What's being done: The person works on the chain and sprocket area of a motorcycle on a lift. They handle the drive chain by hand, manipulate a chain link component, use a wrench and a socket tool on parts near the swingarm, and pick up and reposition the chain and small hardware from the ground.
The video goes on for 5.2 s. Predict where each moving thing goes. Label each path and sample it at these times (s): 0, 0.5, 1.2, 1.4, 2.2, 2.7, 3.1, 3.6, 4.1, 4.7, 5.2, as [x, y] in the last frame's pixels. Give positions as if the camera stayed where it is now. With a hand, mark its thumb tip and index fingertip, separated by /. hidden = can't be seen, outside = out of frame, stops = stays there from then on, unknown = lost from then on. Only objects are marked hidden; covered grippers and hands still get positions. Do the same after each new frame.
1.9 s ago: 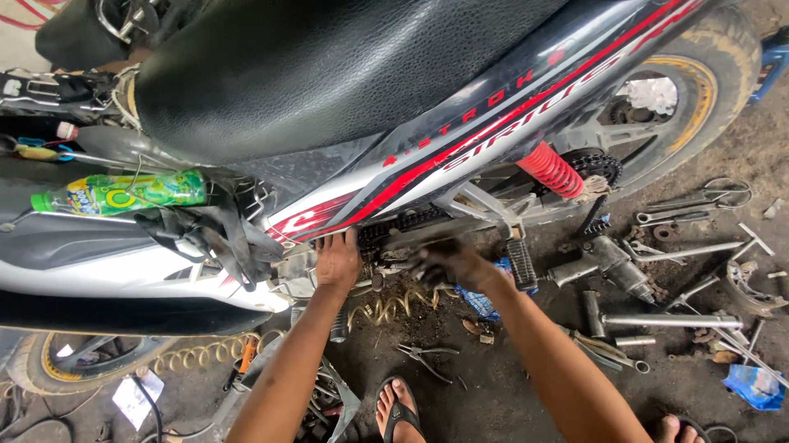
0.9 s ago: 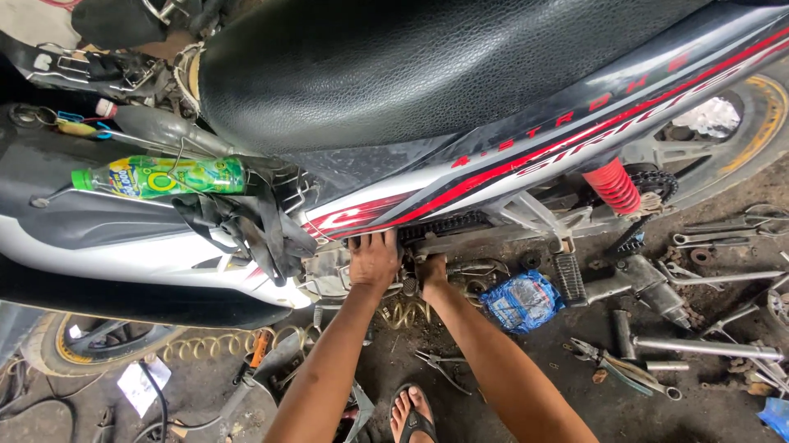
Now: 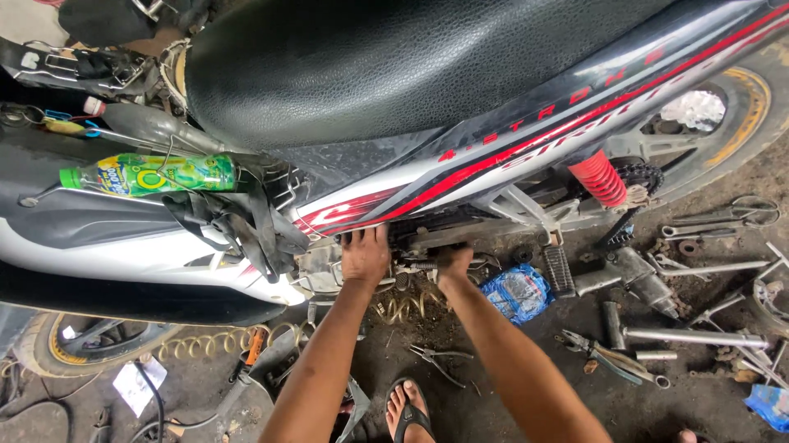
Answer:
black drive chain: [441, 215] [443, 220] [439, 222] [429, 224] [416, 226] [411, 225] [398, 227] [577, 211] [564, 203] [564, 192] [559, 199]
motorcycle rear wheel: [684, 145] [684, 145] [684, 145] [684, 145] [684, 145] [684, 145] [684, 145] [682, 139] [686, 127] [689, 119] [689, 114]
left hand: [385, 239]/[378, 220] [375, 243]/[374, 221] [385, 253]/[373, 227] [409, 277]/[400, 262] [440, 246]/[433, 237] [432, 237]/[436, 229] [425, 240]/[431, 233] [433, 284]/[436, 268] [439, 292]/[438, 275] [442, 273]/[443, 261] [436, 264]/[437, 253]
right hand: [458, 230]/[448, 223] [476, 228]/[475, 219] [501, 219]/[488, 217] [475, 228]/[478, 219] [574, 251]/[578, 248] outside outside/[771, 99] [757, 88]/[730, 94] [744, 72]/[724, 70] [740, 74]/[708, 78] [693, 225]/[704, 229]

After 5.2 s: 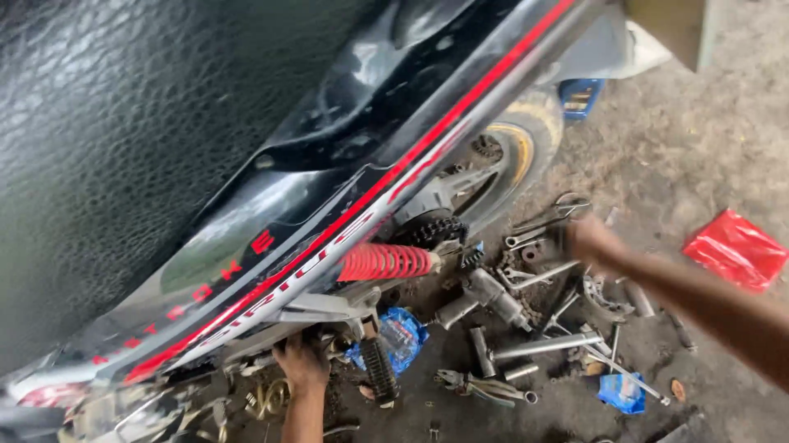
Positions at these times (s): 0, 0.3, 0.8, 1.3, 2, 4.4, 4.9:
black drive chain: [432, 230] [427, 227] [414, 231] [413, 231] [408, 231] hidden [405, 219]
large T-shaped socket wrench: [528, 348] [518, 351] [497, 302] [481, 274] [485, 273] [629, 169] [525, 324]
left hand: [316, 335]/[315, 323] [314, 333]/[310, 318] [275, 330]/[277, 312] [286, 326]/[267, 317] [281, 327]/[274, 314] unknown
right hand: [554, 236]/[566, 235] [521, 351]/[508, 337] [484, 328]/[482, 314] [467, 298]/[465, 288] [470, 298]/[467, 283] [555, 236]/[559, 225] [536, 372]/[543, 353]

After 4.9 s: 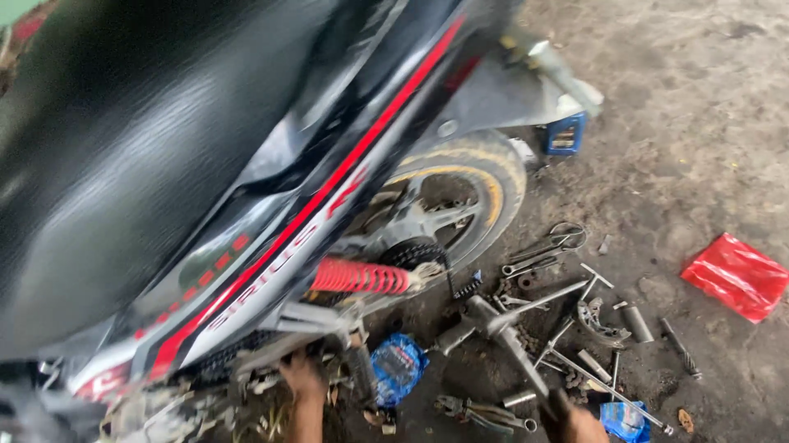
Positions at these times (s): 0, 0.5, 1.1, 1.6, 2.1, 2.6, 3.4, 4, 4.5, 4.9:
black drive chain: [413, 252] [287, 326] [305, 325] [295, 320] [288, 313] [293, 308] [294, 303] [276, 309] [277, 310] [269, 313]
large T-shaped socket wrench: [518, 351] [510, 384] stops
left hand: [300, 344]/[284, 339] [320, 331]/[313, 321] [323, 333]/[316, 322] [322, 322]/[313, 315] [309, 319]/[305, 310] [314, 321]/[316, 307] [321, 317]/[322, 305] stops
right hand: [547, 407]/[553, 387] [541, 367]/[543, 344] [419, 300]/[419, 296] [398, 284]/[388, 283] [381, 299]/[377, 292] [410, 287]/[406, 282] [385, 279]/[382, 279] [367, 296]/[364, 293] [352, 288]/[343, 285] [415, 274]/[412, 269]

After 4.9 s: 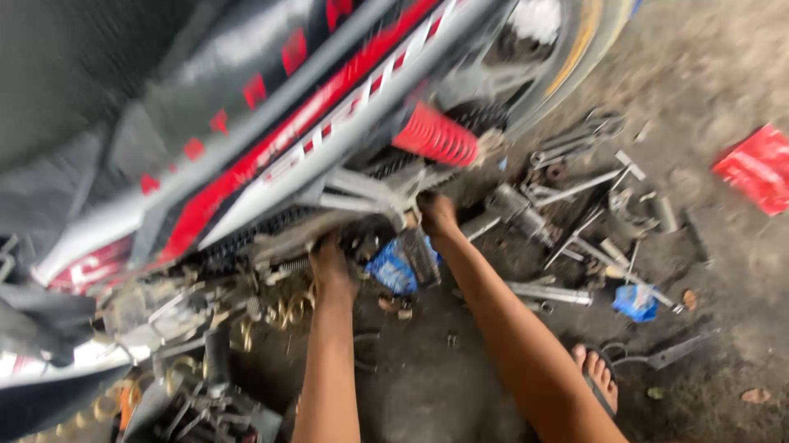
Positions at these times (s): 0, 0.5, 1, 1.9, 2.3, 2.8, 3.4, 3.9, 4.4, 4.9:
black drive chain: [277, 224] [505, 124] [637, 59] outside hidden hidden hidden hidden hidden hidden
left hand: [339, 225]/[334, 216] [355, 246]/[349, 244] [314, 235]/[324, 216] [333, 248]/[333, 231] [435, 336]/[434, 326] outside outside outside outside outside
right hand: [434, 191]/[428, 187] [564, 105]/[575, 111] [686, 229]/[698, 211] outside/[558, 429] outside/[458, 414] outside [310, 421]/[300, 383] [333, 425]/[309, 383] outside/[321, 399] [342, 441]/[337, 415]

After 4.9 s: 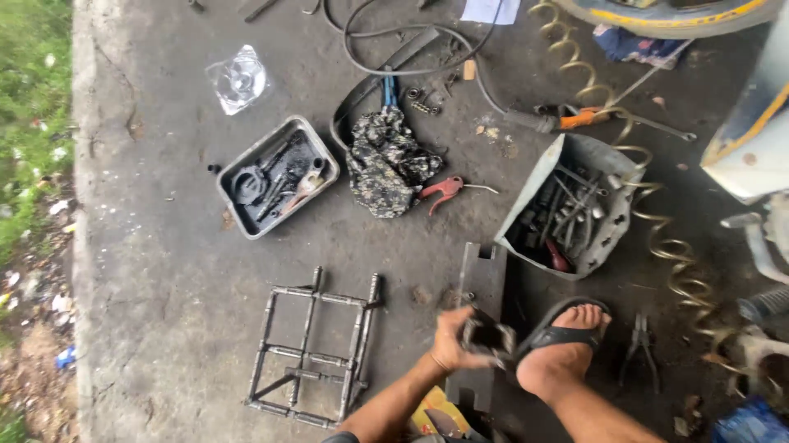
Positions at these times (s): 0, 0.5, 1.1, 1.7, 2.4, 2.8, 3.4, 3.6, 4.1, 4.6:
dark steel stand: [481, 326] [499, 254] outside outside [741, 442] [670, 412] [643, 434] [692, 431] [685, 441] outside
left hand: [496, 355]/[471, 314] [458, 233]/[458, 223] outside outside outside outside unknown
right hand: [554, 314]/[575, 305] [580, 318]/[604, 279] outside outside [688, 412]/[664, 383] [588, 389]/[590, 386] [551, 417]/[570, 408] [595, 402]/[625, 395] outside outside

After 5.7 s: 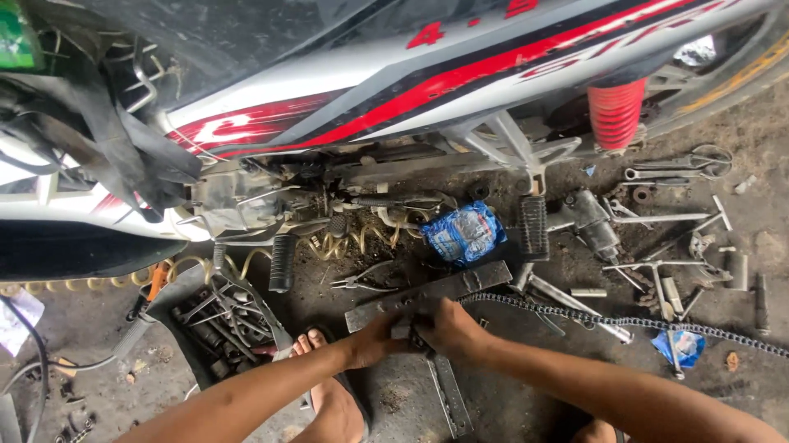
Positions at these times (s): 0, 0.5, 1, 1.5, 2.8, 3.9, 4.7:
black drive chain: [604, 321] [578, 343] [527, 358] [516, 346] [487, 348] [477, 361] [442, 351]
large T-shaped socket wrench: [567, 302] [567, 302] [567, 302] [567, 302] [567, 302] [477, 294] [443, 305]
left hand: [419, 337]/[428, 306] [390, 324]/[386, 313] [392, 293]/[365, 294] [382, 292]/[362, 294] [386, 293]/[363, 296] [384, 293]/[358, 283] [383, 295]/[358, 289]
right hand: [417, 322]/[414, 311] [434, 274]/[429, 264] [438, 306]/[436, 279] [441, 300]/[440, 295] [427, 305]/[420, 292] [494, 313]/[490, 298] [462, 331]/[455, 314]

